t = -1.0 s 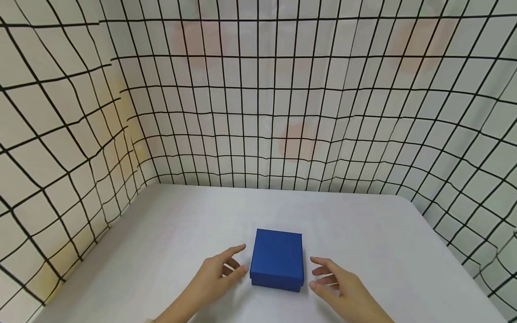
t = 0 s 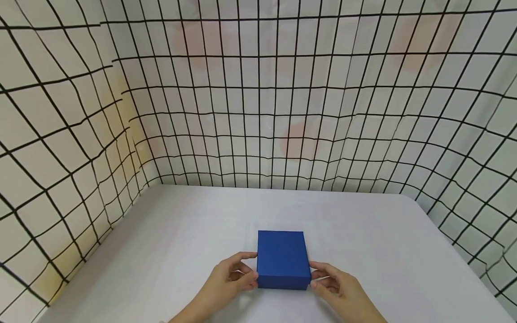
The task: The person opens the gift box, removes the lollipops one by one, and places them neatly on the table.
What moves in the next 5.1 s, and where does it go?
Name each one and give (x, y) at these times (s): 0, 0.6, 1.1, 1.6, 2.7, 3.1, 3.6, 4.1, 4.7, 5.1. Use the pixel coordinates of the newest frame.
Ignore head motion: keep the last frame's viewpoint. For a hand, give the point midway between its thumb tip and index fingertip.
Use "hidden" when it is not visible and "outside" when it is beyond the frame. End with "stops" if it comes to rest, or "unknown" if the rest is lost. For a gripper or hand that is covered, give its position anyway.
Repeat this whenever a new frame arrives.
blue gift box lid: (283, 256) (284, 256) (285, 255) (286, 253) (265, 240) (240, 240) (214, 242) (197, 241) (190, 243) (190, 248)
left hand: (262, 263) (263, 262) (265, 263) (265, 261) (245, 250) (219, 246) (192, 247) (177, 249) (171, 249) (174, 253)
right hand: (312, 271) (313, 270) (314, 271) (315, 269) (296, 252) (271, 253) (247, 251) (231, 251) (218, 248) (217, 252)

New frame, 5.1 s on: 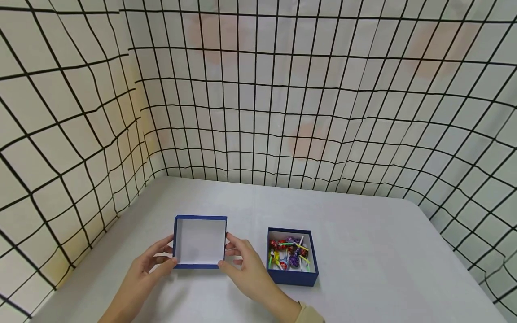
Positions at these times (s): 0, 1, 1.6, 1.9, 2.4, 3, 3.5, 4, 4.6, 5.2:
blue gift box lid: (200, 241) (202, 249) stops
left hand: (182, 245) (183, 258) (183, 259) (182, 255) (204, 248) (252, 249) (267, 253) (272, 255) stops
right hand: (226, 246) (224, 257) (224, 261) (228, 275) (273, 261) (303, 240) (298, 243) (295, 245) (294, 247) (295, 240)

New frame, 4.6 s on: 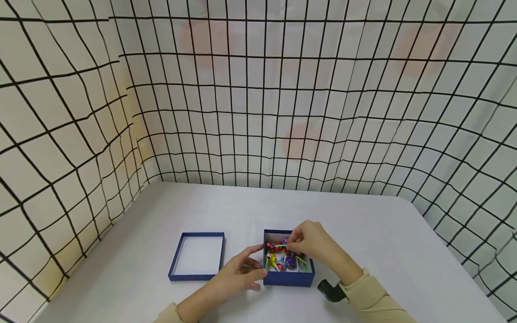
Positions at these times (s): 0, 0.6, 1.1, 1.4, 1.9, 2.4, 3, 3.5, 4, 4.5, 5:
red lollipop with green stick: (273, 246) (273, 245) (273, 239) (274, 235) (277, 235) (282, 232) (295, 229) (311, 227) (321, 231) (325, 242) (326, 245)
right hand: (290, 247) (290, 241) (293, 235) (295, 232) (298, 232) (304, 230) (318, 227) (333, 227) (344, 232) (347, 242) (347, 246)

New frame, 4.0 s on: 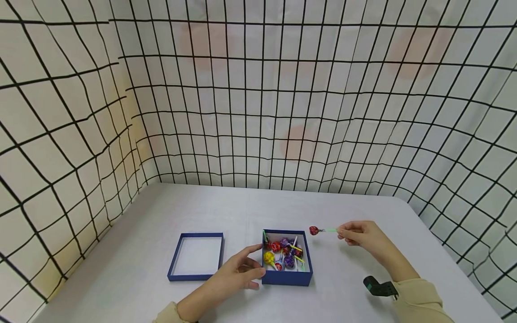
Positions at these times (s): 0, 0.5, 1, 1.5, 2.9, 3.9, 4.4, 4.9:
red lollipop with green stick: (319, 231) (323, 241) stops
right hand: (341, 231) (344, 241) (345, 245) (344, 245) (346, 245) (335, 227) (316, 221) (296, 218)

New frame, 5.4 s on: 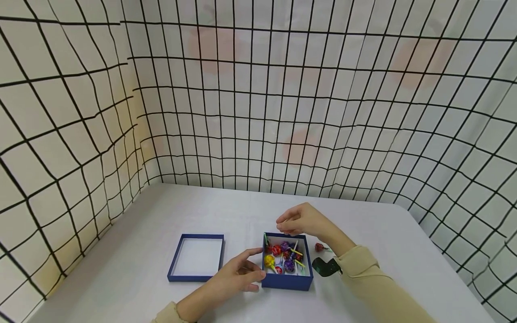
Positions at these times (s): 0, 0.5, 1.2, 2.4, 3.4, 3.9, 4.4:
red lollipop with green stick: (268, 246) (268, 246) (269, 247) (272, 239) (289, 234) (298, 232) (306, 229)
right hand: (280, 224) (272, 232) (268, 234) (283, 226) (308, 225) (317, 224) (326, 222)

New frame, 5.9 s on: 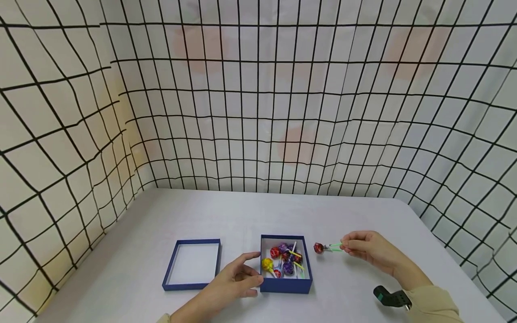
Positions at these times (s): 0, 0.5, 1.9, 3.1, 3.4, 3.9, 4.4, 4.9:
right hand: (345, 242) (345, 254) (347, 255) (325, 246) (316, 247) (308, 249) (302, 252) (300, 256)

